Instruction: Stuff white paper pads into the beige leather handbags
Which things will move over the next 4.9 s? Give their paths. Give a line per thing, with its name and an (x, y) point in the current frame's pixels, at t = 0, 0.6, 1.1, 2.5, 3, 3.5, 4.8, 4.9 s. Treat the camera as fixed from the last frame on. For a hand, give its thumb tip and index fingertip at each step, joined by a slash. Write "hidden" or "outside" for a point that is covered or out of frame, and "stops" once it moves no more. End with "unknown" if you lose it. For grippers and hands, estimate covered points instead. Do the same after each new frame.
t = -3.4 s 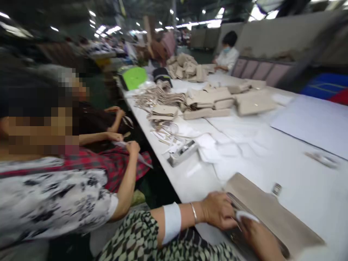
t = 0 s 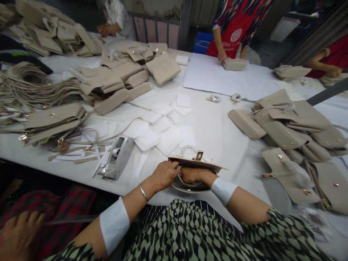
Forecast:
beige leather handbag with gold clasp: (192, 172) (192, 167) (193, 162) (199, 165) (196, 169) (200, 175) (197, 164) (197, 165)
left hand: (177, 173)/(178, 174) (176, 171)/(176, 175) (198, 180)/(197, 179) (211, 183)/(211, 183) (207, 185)/(208, 186) (208, 176)/(211, 176) (202, 179)/(201, 180) (205, 180)/(202, 180)
right hand: (184, 179)/(182, 180) (203, 182)/(197, 179) (211, 178)/(205, 168) (223, 183)/(220, 183) (223, 182)/(217, 181) (223, 182)/(214, 178) (215, 183)/(214, 186) (215, 183)/(215, 186)

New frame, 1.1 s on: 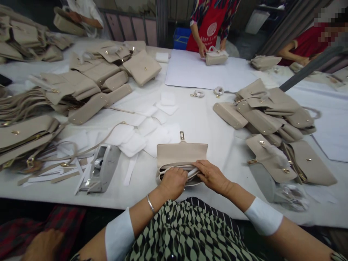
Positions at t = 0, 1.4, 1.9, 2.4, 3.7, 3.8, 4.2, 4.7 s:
beige leather handbag with gold clasp: (181, 161) (187, 163) (185, 167) (189, 172) (185, 162) stops
left hand: (186, 178)/(185, 177) (199, 178)/(200, 179) (196, 181)/(198, 181) (197, 172)/(200, 171) (191, 176)/(190, 177) (194, 176)/(191, 177) (198, 177)/(194, 179) (199, 178)/(198, 178)
right hand: (199, 174)/(193, 165) (212, 177)/(208, 177) (211, 176)/(205, 176) (211, 175)/(202, 173) (203, 178)/(203, 181) (203, 178)/(204, 181) (203, 179)/(205, 180) (206, 180)/(204, 179)

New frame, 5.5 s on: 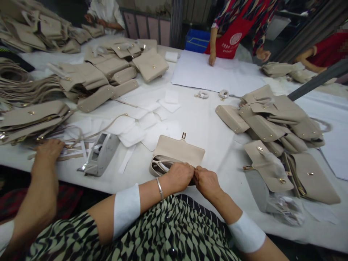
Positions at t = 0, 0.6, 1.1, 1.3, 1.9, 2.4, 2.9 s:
beige leather handbag with gold clasp: (177, 158) (181, 163) (177, 163) (176, 161) (174, 166) (174, 171) (174, 168)
left hand: (189, 175)/(189, 174) (166, 167)/(166, 167) (155, 163)/(153, 164) (157, 165)/(154, 167) (151, 177)/(151, 177) (154, 161)/(156, 159) (152, 160)/(157, 161)
right hand: (195, 175)/(195, 177) (195, 182)/(197, 186) (192, 182)/(195, 186) (179, 175)/(181, 175) (164, 181)/(162, 181) (165, 191)/(151, 180) (165, 183)/(159, 185)

